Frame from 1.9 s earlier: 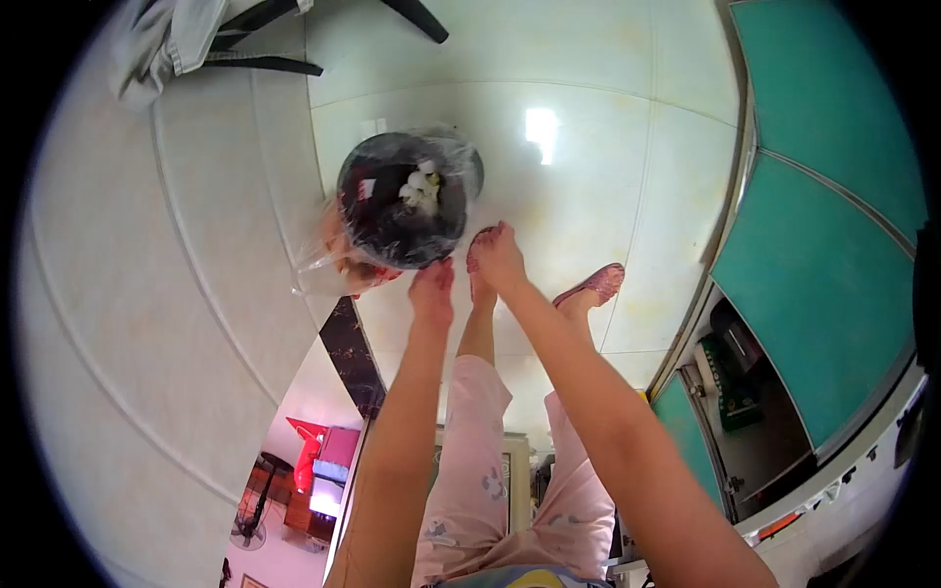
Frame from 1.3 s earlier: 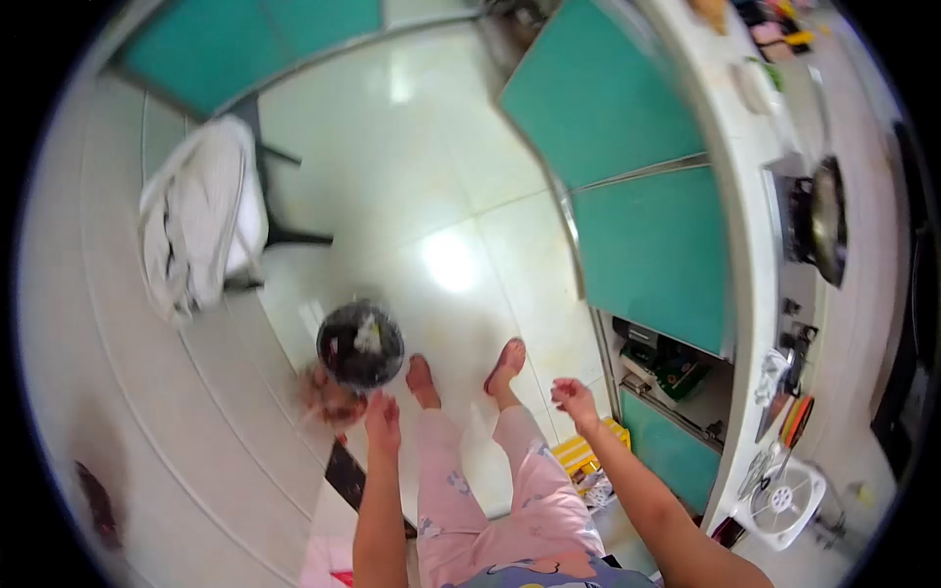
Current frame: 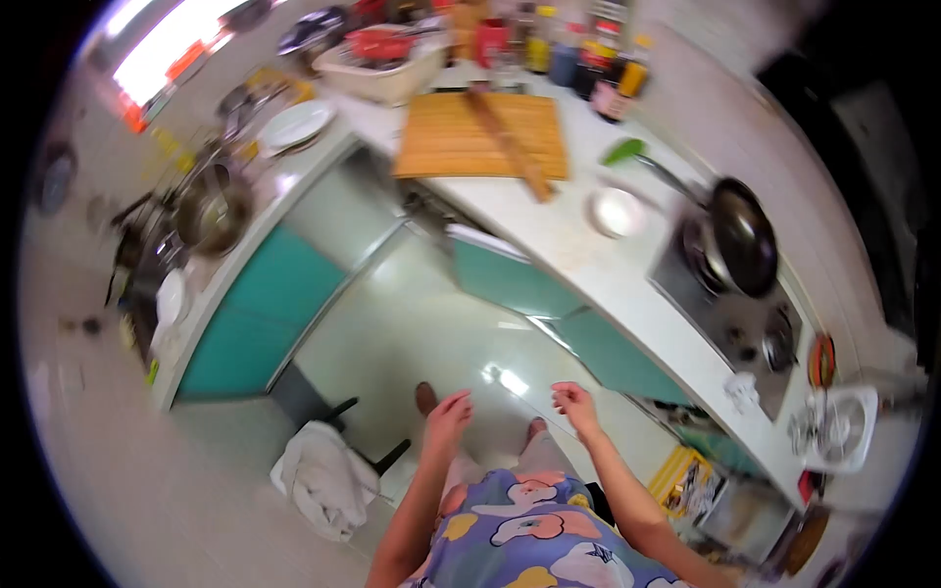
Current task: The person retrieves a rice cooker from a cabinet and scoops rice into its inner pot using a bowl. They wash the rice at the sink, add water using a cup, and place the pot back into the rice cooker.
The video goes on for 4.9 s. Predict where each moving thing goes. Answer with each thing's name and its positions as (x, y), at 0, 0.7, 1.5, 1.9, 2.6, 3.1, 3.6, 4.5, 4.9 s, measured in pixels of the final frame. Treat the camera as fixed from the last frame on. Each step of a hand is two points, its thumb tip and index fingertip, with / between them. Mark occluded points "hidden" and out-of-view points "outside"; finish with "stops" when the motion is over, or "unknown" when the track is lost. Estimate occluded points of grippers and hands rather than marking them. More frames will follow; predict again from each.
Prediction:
teal cabinet door: (507, 279) (536, 302) (514, 320) (529, 363) (574, 363) stops
left hand: (464, 400)/(468, 394) (396, 271)/(404, 266) (396, 182)/(393, 167) (424, 192)/(421, 178) (413, 279)/(417, 273) (397, 282)/(401, 280) (423, 248)/(423, 247) (425, 205)/(428, 202) (412, 223)/(415, 220)
right hand: (557, 395)/(552, 390) (425, 257)/(422, 234) (427, 324)/(436, 308) (425, 358)/(440, 345) (406, 303)/(408, 295) (445, 331)/(448, 330) (438, 255)/(443, 251) (462, 232)/(477, 217) (451, 255)/(466, 239)

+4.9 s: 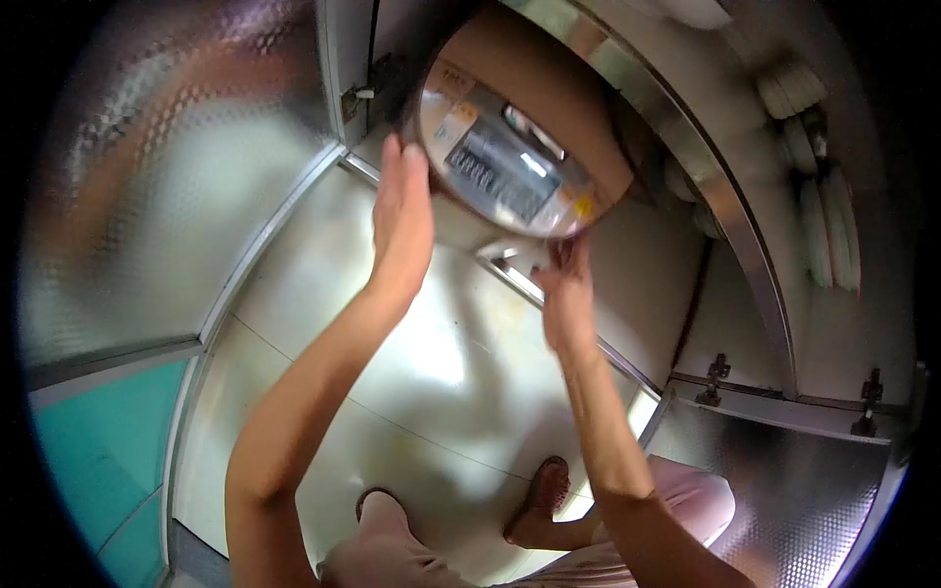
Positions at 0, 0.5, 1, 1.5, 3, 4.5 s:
beige rice cooker: (518, 132) (454, 276) (464, 281) (438, 341) hidden hidden
left hand: (406, 150)/(401, 140) (292, 379)/(306, 341) (280, 353)/(306, 329) (279, 385)/(313, 366) unknown
right hand: (538, 276)/(572, 218) (543, 401)/(530, 373) (628, 251)/(611, 226) (602, 294)/(595, 277) unknown

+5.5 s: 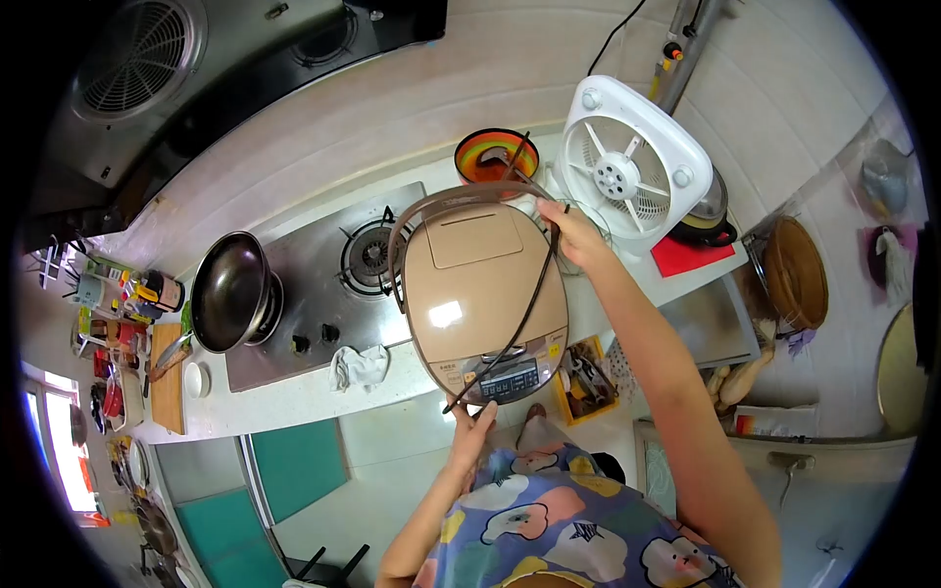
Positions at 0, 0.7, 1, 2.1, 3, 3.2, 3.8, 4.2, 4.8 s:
beige rice cooker: (482, 294) (501, 292) (501, 292) (501, 292) (501, 280) (501, 276) (491, 266) (495, 281) (495, 281)
left hand: (492, 403)/(471, 389) (571, 395)/(568, 389) (658, 396)/(665, 380) (487, 364)/(477, 343) (509, 352)/(449, 352) (504, 347)/(435, 336) (383, 158)/(349, 143) (435, 358)/(429, 350) (429, 460)/(425, 455)
right hand: (538, 206)/(535, 206) (607, 342)/(599, 301) (642, 360)/(620, 319) (648, 262)/(640, 252) (551, 370)/(535, 329) (552, 364)/(537, 328) (554, 322)/(546, 290) (527, 295)/(518, 272) (454, 467)/(447, 464)

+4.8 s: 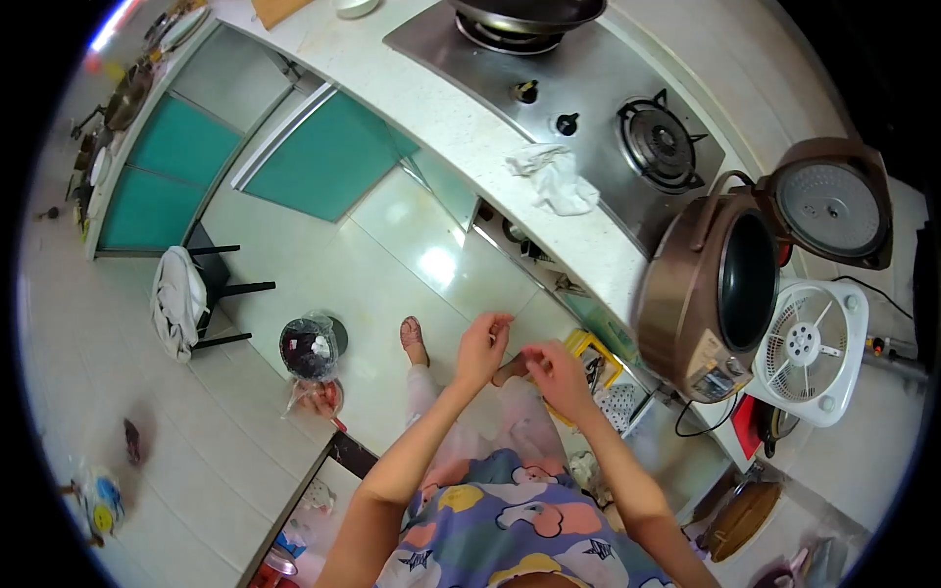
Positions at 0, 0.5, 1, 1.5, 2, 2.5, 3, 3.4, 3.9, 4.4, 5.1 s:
teal cabinet door with yellow corners: (444, 188) (418, 165) (343, 171) (312, 129) stops
black-lidded blender jug: hidden (494, 222) (494, 222) (494, 222) (516, 232) (490, 255) (418, 242) (405, 237) stops
left hand: (505, 327)/(507, 318) (414, 241)/(414, 227) (278, 245)/(286, 232) (341, 208)/(330, 200) (485, 269)/(490, 257) (477, 269)/(477, 266) (398, 255)/(409, 264) (389, 252)/(399, 252) (456, 289)/(460, 288) (509, 252)/(512, 249) (505, 241)/(510, 236)
right hand: (533, 365)/(528, 355) (457, 228)/(484, 200) (326, 287)/(322, 249) (506, 259)/(518, 249) (527, 246)/(531, 246) (498, 280)/(498, 278) (422, 278)/(424, 274) (407, 276)/(413, 262) (520, 250)/(523, 244) (535, 205)/(546, 193) (556, 191)/(558, 180)

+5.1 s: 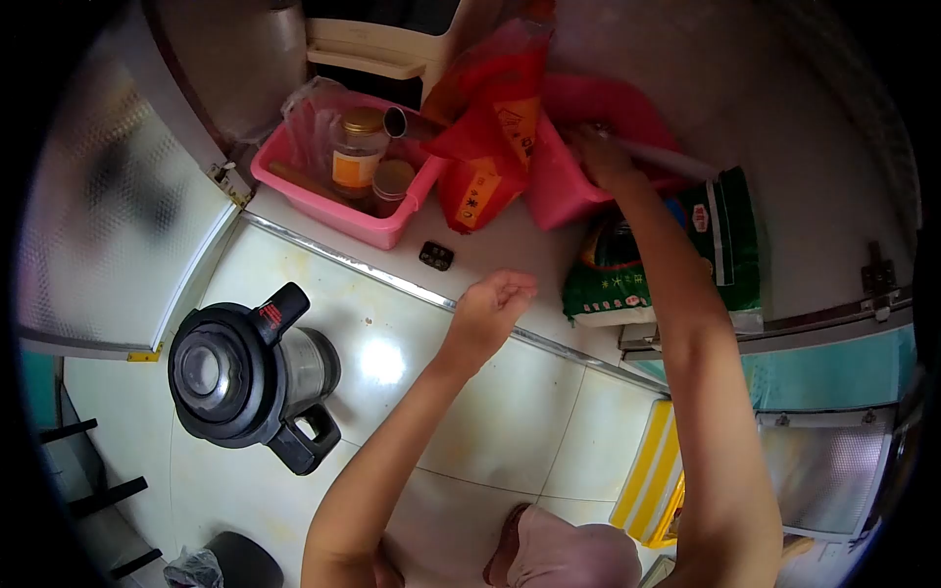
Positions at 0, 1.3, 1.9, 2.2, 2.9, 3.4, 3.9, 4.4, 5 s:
white plastic Coca-Cola bowl: (593, 135) (625, 126) (679, 328) (712, 406) (765, 442) (819, 267) (767, 284) (716, 229) (741, 222)
green and white rice bag: (676, 253) (676, 253) (676, 253) (676, 253) (679, 264) (662, 296) (679, 296) (673, 286) (680, 257)
left hand: (526, 299)/(529, 281) (575, 321)/(575, 305) (665, 368)/(651, 306) (699, 416)/(694, 351) (745, 239)/(723, 218) (715, 260)/(697, 240) (731, 235)/(721, 223) (719, 237)/(712, 216) (743, 309)/(748, 301)
right hand: (574, 156)/(567, 136) (638, 145)/(631, 147) (707, 440)/(760, 394) (727, 467)/(733, 401) (741, 494)/(787, 458) (801, 343)/(843, 313) (776, 335)/(805, 291) (707, 254)/(728, 250) (740, 232)/(755, 220)

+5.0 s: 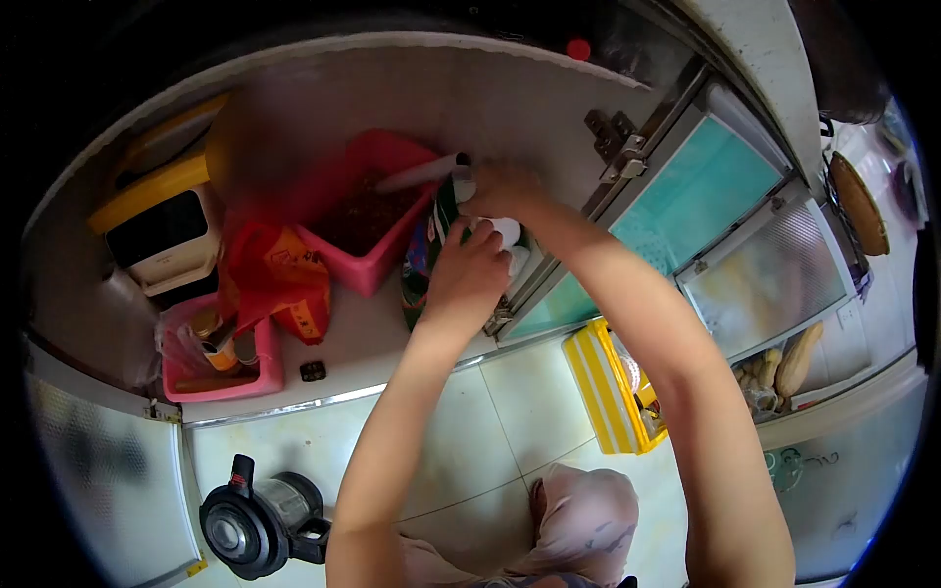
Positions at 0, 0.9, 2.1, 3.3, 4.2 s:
white plastic Coca-Cola bowl: (473, 196) (454, 214) (458, 278) (521, 267) (584, 355)
green and white rice bag: (448, 257) (465, 266) (469, 323) (473, 334) (436, 273)
left hand: (497, 270)/(501, 259) (488, 284)/(483, 278) (474, 331)/(475, 317) (441, 325)/(467, 320) (439, 373)/(385, 345)
right hand: (466, 211)/(482, 185) (464, 230)/(461, 201) (473, 266)/(469, 267) (559, 297)/(531, 283) (632, 362)/(607, 348)

